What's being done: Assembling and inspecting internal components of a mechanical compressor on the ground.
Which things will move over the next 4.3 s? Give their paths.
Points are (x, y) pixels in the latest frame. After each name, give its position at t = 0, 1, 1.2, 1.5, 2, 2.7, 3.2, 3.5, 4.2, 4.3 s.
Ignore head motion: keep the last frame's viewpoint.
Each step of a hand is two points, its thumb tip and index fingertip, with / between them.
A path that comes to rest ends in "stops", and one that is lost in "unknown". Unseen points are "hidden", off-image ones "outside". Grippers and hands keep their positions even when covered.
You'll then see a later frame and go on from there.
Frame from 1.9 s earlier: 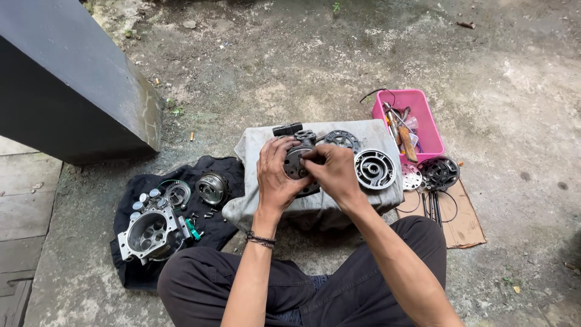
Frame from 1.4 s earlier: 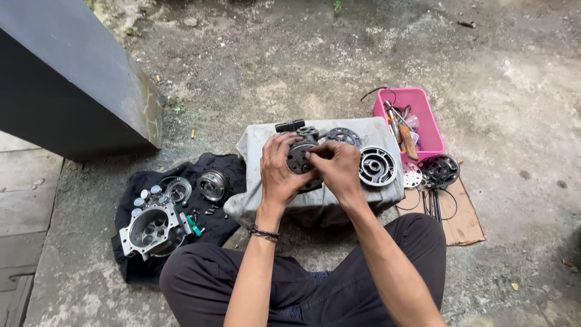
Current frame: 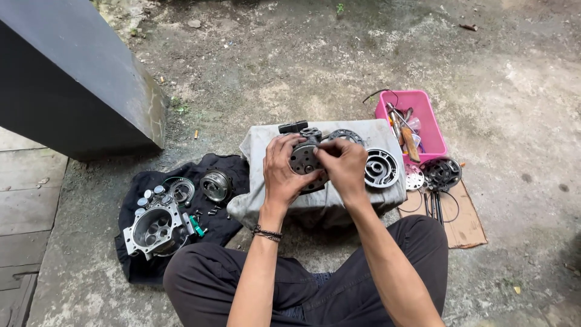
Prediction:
small metal bolt: (314, 151) hidden hidden hidden hidden hidden (312, 163) stops
left hand: (322, 171)/(307, 142) (318, 181)/(305, 139) (313, 180)/(306, 139) (319, 188)/(305, 138) (320, 184)/(304, 138) (322, 193)/(306, 138) (316, 184)/(306, 136) (321, 190)/(306, 138) (307, 192)/(304, 139) (304, 190)/(303, 140)
right hand: (318, 150)/(318, 145) (301, 157)/(304, 156) (299, 172)/(299, 155) (295, 186)/(299, 148) (294, 188)/(300, 151) (295, 187)/(296, 155) (291, 202)/(288, 169) (299, 187)/(299, 156) (290, 208)/(292, 173) (289, 215)/(292, 180)

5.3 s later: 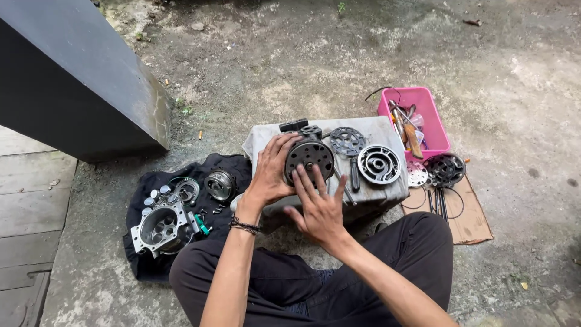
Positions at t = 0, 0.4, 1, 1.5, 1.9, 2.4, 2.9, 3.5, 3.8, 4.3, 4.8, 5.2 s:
star-shaped metal valve retainer: hidden hidden hidden hidden hidden hidden hidden (443, 189) (435, 185) (441, 184) (450, 181) (426, 181)
small metal bolt: (309, 165) (310, 165) (310, 165) (306, 167) (334, 179) (363, 183) (382, 186) (382, 186) (382, 186) (382, 186) hidden hidden
left hand: (302, 187)/(302, 138) (302, 185)/(302, 139) (305, 188)/(302, 137) (302, 183)/(303, 135) (315, 192)/(304, 134) (309, 160)/(301, 133) (311, 176)/(294, 148) (426, 216)/(415, 220) (446, 214)/(441, 201) (440, 213)/(438, 203) (438, 192)/(432, 179) (420, 187)/(424, 188)
right hand: (283, 208)/(293, 173) (278, 204)/(294, 168) (281, 198)/(296, 170) (297, 172)/(303, 170) (336, 177)/(336, 173) (360, 184)/(361, 180) (393, 193)/(395, 186) (449, 195)/(451, 193) (434, 182)/(437, 187) (449, 184)/(445, 188) (459, 183)/(453, 181) (436, 190)/(431, 186)

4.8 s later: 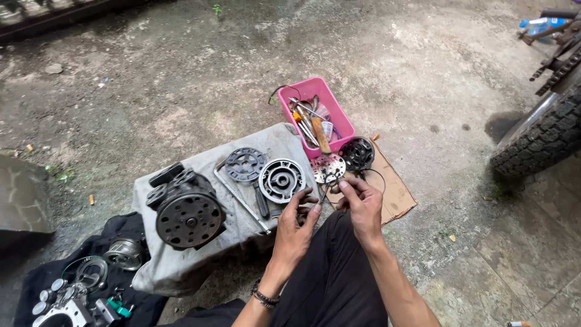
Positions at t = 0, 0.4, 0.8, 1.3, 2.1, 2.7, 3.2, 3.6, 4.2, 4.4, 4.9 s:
star-shaped metal valve retainer: (335, 185) (294, 209) (281, 224) (265, 232) (247, 233) (243, 237) (243, 238) (239, 239) (239, 245) stops
small metal bolt: hidden hidden hidden hidden hidden (273, 217) (253, 225) (244, 226) (246, 234) (249, 231) (245, 237)
left hand: (319, 208)/(314, 192) (287, 221)/(295, 217) (269, 233)/(277, 231) (266, 233)/(272, 232) (244, 234)/(256, 227) (239, 236)/(253, 232) (247, 236)/(253, 227) (242, 238)/(250, 232) (244, 242)/(252, 233) stops
right hand: (343, 185)/(340, 183) (310, 211)/(307, 207) (300, 225)/(298, 222) (279, 232)/(276, 231) (275, 219)/(275, 208) (279, 216)/(275, 217) (258, 226)/(257, 225) (249, 226)/(251, 224) (263, 216)/(262, 209) (254, 232)/(252, 227) (265, 214)/(264, 208)

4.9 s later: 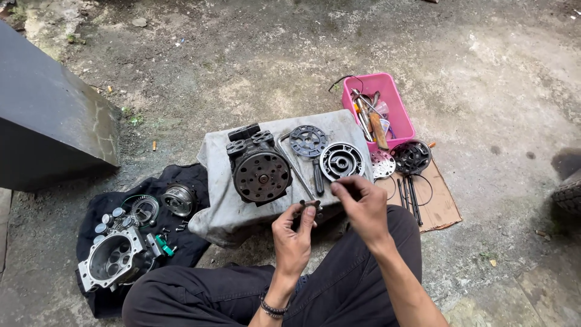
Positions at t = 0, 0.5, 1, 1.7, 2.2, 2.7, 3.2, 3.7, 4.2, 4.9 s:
star-shaped metal valve retainer: (310, 209) (318, 225) (313, 227) (314, 220) (311, 213) (311, 209) (312, 211) (314, 210) (314, 209) (320, 208)
left hand: (315, 210)/(319, 205) (310, 227)/(316, 218) (313, 225)/(307, 207) (308, 223)/(320, 214) (307, 221)/(316, 207) (310, 217)/(316, 204) stops
right hand: (334, 188)/(333, 183) (334, 217)/(333, 213) (329, 228)/(331, 215) (326, 222)/(326, 217) (323, 218)/(323, 209) (318, 206)/(322, 202) (317, 205)/(320, 203) (320, 207)/(325, 204) (321, 206)/(325, 200) (333, 202)/(335, 196)

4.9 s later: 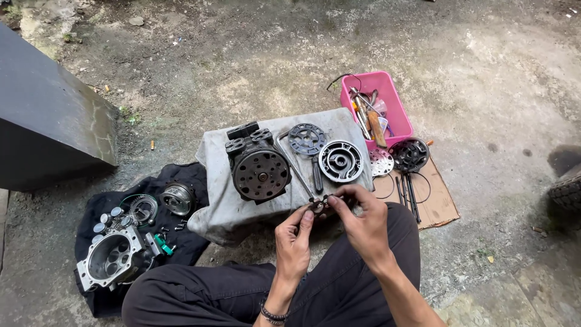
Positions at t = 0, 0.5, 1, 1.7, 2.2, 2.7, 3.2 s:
right hand: (332, 200)/(334, 195) (326, 215)/(325, 205) (323, 217)/(323, 208) (328, 211)/(326, 202) (326, 213)/(325, 205) (323, 212)/(321, 202) (319, 215)/(316, 206)

